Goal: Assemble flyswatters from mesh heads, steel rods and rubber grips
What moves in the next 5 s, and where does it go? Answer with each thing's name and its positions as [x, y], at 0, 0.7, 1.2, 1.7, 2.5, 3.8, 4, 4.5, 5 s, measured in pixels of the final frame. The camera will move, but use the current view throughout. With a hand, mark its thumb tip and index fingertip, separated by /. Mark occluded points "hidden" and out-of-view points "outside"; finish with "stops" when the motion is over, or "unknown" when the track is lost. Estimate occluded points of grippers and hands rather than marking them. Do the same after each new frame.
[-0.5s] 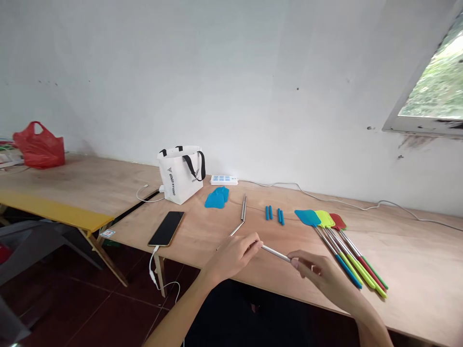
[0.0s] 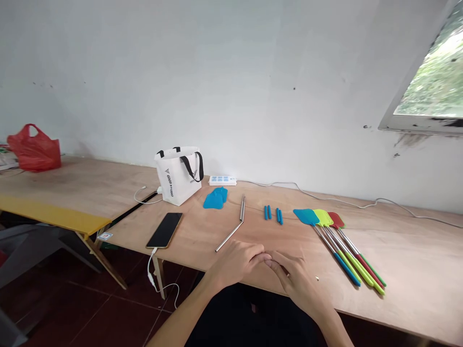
steel telescopic rod: [229, 236] [231, 233] [247, 253] [257, 254] [255, 250] [260, 250] stops
steel telescopic rod: [279, 259] [266, 247] [249, 250] [259, 252] [254, 248] [260, 247] stops
blue rubber grip: [277, 215] [277, 215] [277, 215] [277, 215] [278, 215] [277, 240] stops
blue rubber grip: [281, 217] [281, 217] [281, 217] [281, 217] [281, 216] [297, 235] stops
blue mesh flyswatter head: [213, 200] [213, 200] [213, 200] [213, 200] [213, 200] [213, 200] [213, 201] [207, 205] [203, 210]
left hand: [269, 253]/[256, 266] [235, 231]/[230, 230] [250, 249]/[245, 257] [260, 253]/[254, 250] [257, 250]/[253, 248] [253, 223]/[252, 224] [225, 207]/[224, 201] [222, 208]/[220, 205] [223, 208]/[218, 207]

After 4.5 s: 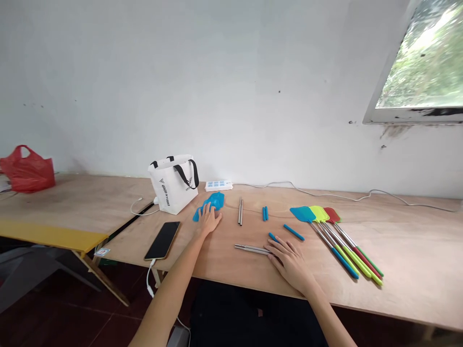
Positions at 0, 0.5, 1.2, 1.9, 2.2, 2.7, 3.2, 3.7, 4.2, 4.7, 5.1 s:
steel telescopic rod: [253, 248] [253, 248] [253, 248] [253, 248] [253, 248] [257, 253] [253, 248] [252, 246] [246, 250] [241, 239] [242, 241]
blue rubber grip: [276, 239] [276, 239] [276, 239] [276, 239] [284, 236] [293, 242] [287, 246] [278, 246] [265, 251] [259, 235] [259, 235]
blue rubber grip: [294, 232] [294, 232] [294, 232] [294, 232] [289, 233] [299, 235] [283, 243] stops
blue mesh flyswatter head: [203, 212] [200, 217] [190, 245] [190, 237] [193, 240] stops
blue mesh flyswatter head: hidden [209, 212] [206, 232] stops
left hand: [219, 214]/[217, 210] [220, 213]/[215, 213] [216, 233]/[214, 232] [211, 233]/[217, 228] [247, 242]/[252, 236] [258, 256]/[256, 252] [253, 250]/[253, 251] [251, 246]/[255, 248] [254, 250]/[259, 250] [248, 244]/[249, 244] [252, 249]/[251, 251]
right hand: [270, 255]/[263, 245] [270, 255]/[263, 246] [270, 256]/[264, 246] [274, 251]/[270, 243] [282, 246]/[278, 239] [295, 244]/[288, 233] [288, 246]/[281, 241] [283, 247]/[275, 246] [271, 250]/[262, 248] [283, 246]/[277, 237] [282, 246]/[278, 247]

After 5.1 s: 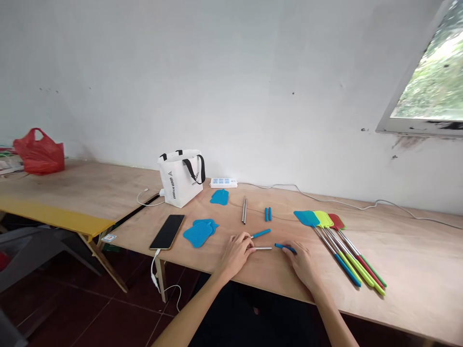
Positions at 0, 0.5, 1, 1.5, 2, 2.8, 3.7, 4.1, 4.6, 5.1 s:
steel telescopic rod: [246, 239] [247, 243] [247, 243] [256, 245] [256, 241] stops
blue rubber grip: [262, 233] [262, 233] [266, 240] [272, 249] [277, 247] [277, 244] stops
blue rubber grip: [286, 248] [276, 253] [271, 253] [273, 252] [279, 251] [279, 250] [278, 250] [278, 249] [279, 249] [284, 270]
left hand: [254, 248]/[254, 250] [257, 248]/[257, 252] [256, 253]/[258, 252] [246, 246]/[252, 247] [235, 241]/[240, 242] [241, 240]/[242, 242] [239, 240]/[242, 234] [240, 239]/[241, 239] [210, 225]/[207, 217] [206, 230]/[204, 217]
right hand: [284, 248]/[281, 248] [276, 253]/[272, 255] [271, 254]/[266, 246] [274, 252]/[272, 250] [280, 252]/[275, 249] [281, 251]/[275, 247] [280, 251]/[275, 248] [280, 251]/[274, 248] [280, 250]/[274, 246] [256, 259]/[251, 256]

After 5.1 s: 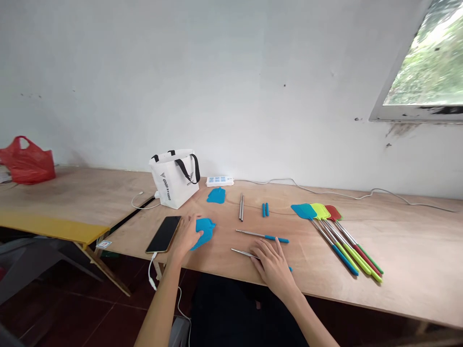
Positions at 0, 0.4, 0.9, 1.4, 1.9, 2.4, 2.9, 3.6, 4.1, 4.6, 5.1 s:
steel telescopic rod: [250, 255] [270, 236] [273, 238] [272, 239] [285, 253] [286, 252] [264, 244] [256, 250] stops
blue rubber grip: [282, 265] [299, 251] [309, 251] [309, 254] [326, 268] [327, 267] [284, 254] [275, 253] stops
blue mesh flyswatter head: [198, 236] [227, 225] [238, 230] [238, 231] [245, 236] [245, 236] [232, 230] [221, 243] stops
left hand: [203, 230]/[201, 217] [226, 215]/[224, 221] [236, 217]/[235, 225] [236, 217]/[235, 225] [246, 223]/[241, 233] [246, 223]/[241, 233] [233, 217]/[231, 223] [263, 252]/[257, 259] [264, 256]/[261, 260] [264, 255]/[258, 262] [247, 231]/[243, 244]
right hand: [254, 256]/[250, 253] [274, 242]/[266, 235] [278, 244]/[267, 233] [277, 246]/[266, 233] [271, 250]/[263, 241] [273, 249]/[266, 244] [271, 249]/[264, 243] [267, 250]/[265, 252] [267, 250]/[264, 252] [272, 244]/[269, 241] [272, 245]/[269, 240]

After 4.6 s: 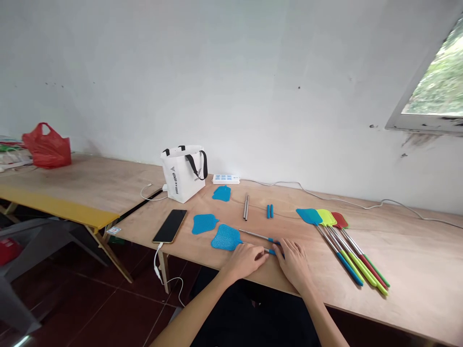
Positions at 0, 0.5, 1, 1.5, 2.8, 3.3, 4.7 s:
steel telescopic rod: [256, 235] [259, 239] [256, 243] [258, 242] [267, 231] [265, 230] [284, 252]
blue rubber grip: [279, 242] [278, 245] [279, 248] [280, 248] hidden hidden [315, 264]
blue mesh flyswatter head: [204, 224] [204, 224] [208, 221] [210, 221] [227, 213] [235, 218] [250, 236]
left hand: [266, 255]/[260, 262] [252, 230]/[246, 243] [215, 229]/[217, 223] [216, 228]/[206, 216] [228, 214]/[225, 211] [235, 220]/[232, 216] [253, 242]/[250, 236]

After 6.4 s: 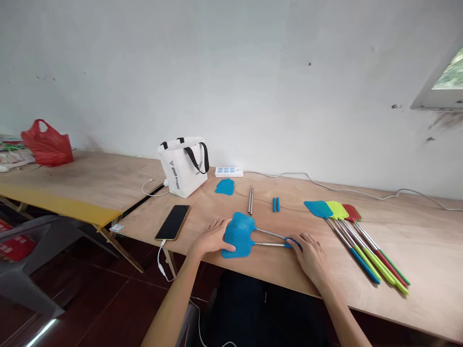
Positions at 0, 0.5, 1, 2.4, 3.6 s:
steel telescopic rod: [271, 245] [269, 239] [268, 241] [268, 235] [268, 235]
steel telescopic rod: [271, 233] [273, 230] [268, 233] [265, 225] [265, 225]
blue rubber grip: [295, 242] [296, 238] [289, 240] [289, 231] [289, 231]
blue mesh flyswatter head: [237, 244] [237, 232] stops
left hand: [235, 249]/[234, 221] [232, 235]/[233, 215] [234, 236]/[232, 215] [231, 219]/[229, 215] [229, 219]/[229, 215]
right hand: [289, 240]/[287, 241] [294, 239]/[290, 239] [293, 248]/[281, 233] [305, 245]/[299, 239] [303, 244]/[298, 238]

